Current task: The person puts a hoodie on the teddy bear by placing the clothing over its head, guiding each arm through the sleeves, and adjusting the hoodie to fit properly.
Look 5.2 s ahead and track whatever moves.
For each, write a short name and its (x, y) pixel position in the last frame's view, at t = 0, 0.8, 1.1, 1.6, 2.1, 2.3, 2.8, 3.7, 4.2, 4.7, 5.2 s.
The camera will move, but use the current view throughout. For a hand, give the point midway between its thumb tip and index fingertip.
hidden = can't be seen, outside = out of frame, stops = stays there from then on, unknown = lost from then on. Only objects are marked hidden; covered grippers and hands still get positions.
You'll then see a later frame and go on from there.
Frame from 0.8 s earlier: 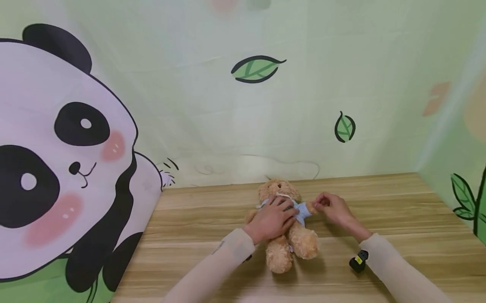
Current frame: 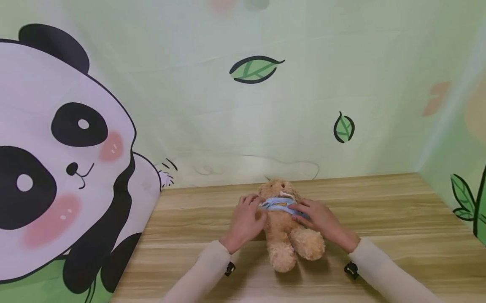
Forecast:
light blue toy hoodie: (281, 205) (279, 206) (278, 205) (278, 206) (279, 206) (278, 206) (280, 207) (277, 209) stops
left hand: (263, 202) (253, 207) (250, 208) (262, 214) (268, 210) stops
right hand: (285, 207) (278, 206) (277, 206) (276, 206) (276, 208) (276, 208) (277, 210) (276, 210) (275, 211) stops

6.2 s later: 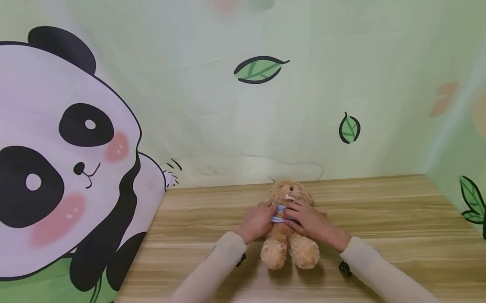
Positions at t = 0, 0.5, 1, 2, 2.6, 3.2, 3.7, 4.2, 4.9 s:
left hand: (268, 211) (265, 213) (263, 214) (254, 209) (259, 209) stops

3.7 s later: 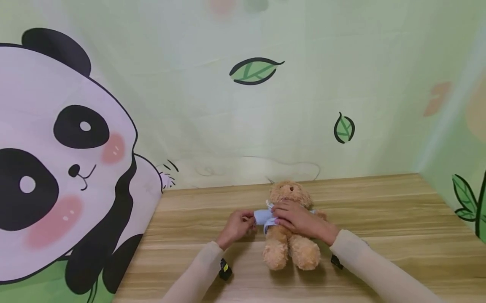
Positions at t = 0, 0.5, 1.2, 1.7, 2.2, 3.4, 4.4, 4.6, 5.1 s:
light blue toy hoodie: (272, 217) (272, 217) (273, 217) (273, 218) (277, 216) (287, 216) (287, 213) (287, 214) (286, 218)
left hand: (253, 213) (255, 213) (255, 211) (252, 212) (257, 207) (249, 209) (269, 217) (269, 214) (270, 221)
right hand: (269, 214) (267, 214) (267, 213) (269, 216) (277, 206) (316, 210) (295, 214) (295, 215) (292, 223)

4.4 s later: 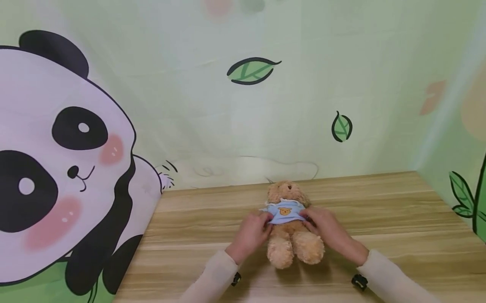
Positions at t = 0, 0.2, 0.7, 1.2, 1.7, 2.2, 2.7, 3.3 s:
light blue toy hoodie: (286, 212) (286, 212) (285, 217) stops

